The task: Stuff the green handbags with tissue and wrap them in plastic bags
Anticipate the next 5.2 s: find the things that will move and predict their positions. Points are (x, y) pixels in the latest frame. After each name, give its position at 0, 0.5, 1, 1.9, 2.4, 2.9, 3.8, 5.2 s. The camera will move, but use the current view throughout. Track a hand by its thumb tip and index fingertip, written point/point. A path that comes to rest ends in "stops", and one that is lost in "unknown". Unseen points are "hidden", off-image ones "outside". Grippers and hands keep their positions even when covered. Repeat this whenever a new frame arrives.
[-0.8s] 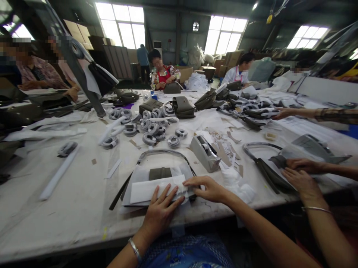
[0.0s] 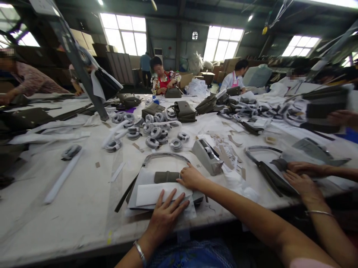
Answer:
white tissue strip: (189, 201) (187, 198) (187, 197) (188, 187) (188, 187) (188, 187) hidden hidden
white tissue strip: (183, 234) (183, 234) (183, 234) (189, 231) (192, 229) (194, 237) (187, 191) (186, 190)
left hand: (176, 209)/(189, 202) (179, 210)/(189, 201) (176, 208)/(189, 201) (182, 205)/(188, 197) (182, 205)/(188, 197) (181, 204)/(189, 196) (180, 203)/(184, 198) (177, 204)/(186, 193)
right hand: (176, 180)/(181, 177) (179, 176)/(178, 173) (185, 181)/(181, 177) (196, 232)/(189, 224) (199, 230)/(192, 231) (202, 251)/(192, 250) (184, 184)/(185, 185) (211, 145)/(211, 150)

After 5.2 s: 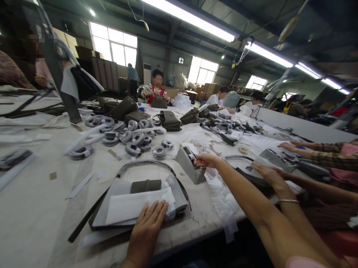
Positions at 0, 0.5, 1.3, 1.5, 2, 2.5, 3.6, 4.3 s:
piece of clear tape: (196, 159) (211, 178) (194, 194) (177, 206) (166, 196) (165, 195) hidden hidden
right hand: (194, 152)/(195, 157) (210, 173)/(212, 178) (198, 195)/(194, 197) (180, 212)/(180, 210) (167, 197)/(167, 195) (164, 196)/(163, 192) (158, 194)/(161, 184) (171, 222)/(165, 200)

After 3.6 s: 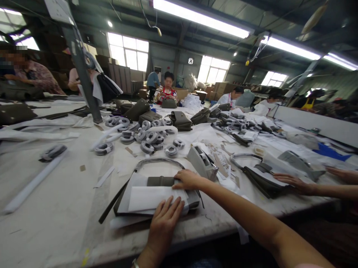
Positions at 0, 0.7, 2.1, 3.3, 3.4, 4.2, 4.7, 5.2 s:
green handbag: (159, 192) (158, 191) (165, 183) (166, 183) (166, 182) (160, 177) (169, 189) (163, 198)
white foam pad: (157, 198) (155, 197) (165, 185) (167, 186) (167, 185) (159, 176) (170, 192) (169, 201)
left hand: (173, 212)/(184, 202) (172, 213)/(180, 201) (156, 217)/(153, 197) (150, 213)/(152, 196) (149, 212)/(151, 196) (143, 208)/(138, 193) (148, 216)/(155, 204) (151, 227)/(162, 214)
right hand: (172, 190)/(175, 181) (185, 217)/(179, 196) (166, 210)/(164, 197) (211, 227)/(206, 226) (208, 230)/(202, 228) (153, 204)/(154, 198) (183, 211)/(175, 206) (149, 172)/(155, 170)

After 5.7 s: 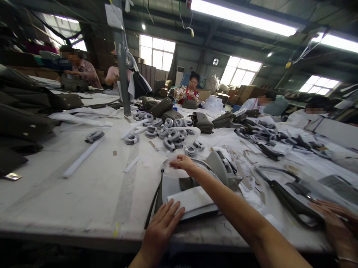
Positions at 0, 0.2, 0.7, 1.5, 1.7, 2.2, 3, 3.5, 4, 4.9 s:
green handbag: (187, 194) (188, 194) (190, 194) (195, 192) (195, 193) (195, 192) (196, 193) (197, 194) (196, 194) (194, 191)
white tissue strip: (172, 160) (170, 163) (179, 164) (181, 206) (182, 204) (180, 193) (184, 195) stops
white tissue strip: hidden hidden (173, 254) (173, 254) (173, 254) (173, 254) (175, 252) (185, 264) (191, 226) (183, 204)
left hand: (173, 220)/(184, 209) (173, 219)/(184, 209) (173, 219)/(184, 208) (173, 221)/(176, 207) (174, 221)/(180, 208) (175, 224)/(180, 205) (173, 219)/(182, 207) (174, 218)/(183, 208) (174, 219)/(182, 209) (170, 217)/(179, 204)
right hand: (168, 161)/(170, 162) (168, 165)/(168, 164) (177, 161)/(174, 161) (186, 225)/(178, 226) (191, 241)/(183, 226) (184, 218)/(179, 202) (179, 245)/(171, 240) (190, 262)/(180, 262) (197, 225)/(186, 228) (177, 194)/(180, 193)

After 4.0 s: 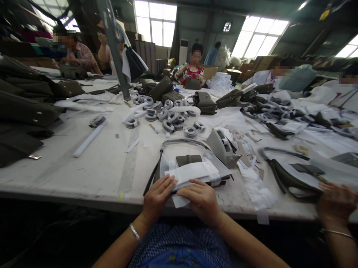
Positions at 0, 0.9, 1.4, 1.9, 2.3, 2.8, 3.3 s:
white tissue strip: (181, 194) (178, 178) hidden hidden hidden hidden hidden
piece of clear tape: hidden hidden hidden (232, 145) (246, 165) (244, 165) (217, 174)
right hand: (188, 194)/(177, 195) (174, 170)/(176, 169) (230, 141)/(229, 143) (229, 138)/(232, 143) (246, 159)/(247, 164) (244, 164)/(245, 167) (222, 177)/(219, 177)

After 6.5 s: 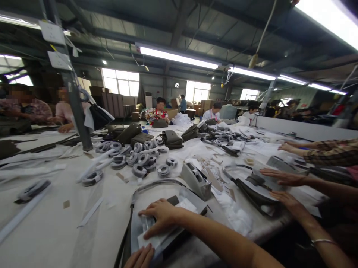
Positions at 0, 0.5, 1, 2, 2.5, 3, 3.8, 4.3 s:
green handbag: hidden hidden (167, 220) (163, 223) (161, 224) (162, 225) (165, 236) (139, 228)
coiled wrapped strap: (164, 171) (164, 171) (164, 171) (164, 171) (162, 168) (155, 175) (151, 188) (135, 173)
right hand: (145, 242)/(138, 215) (152, 214)/(148, 205) (194, 201)/(194, 197) (205, 191)/(196, 190) (201, 195)/(196, 192) (185, 177)/(174, 186) (175, 168)/(173, 175) (208, 173)/(206, 175)

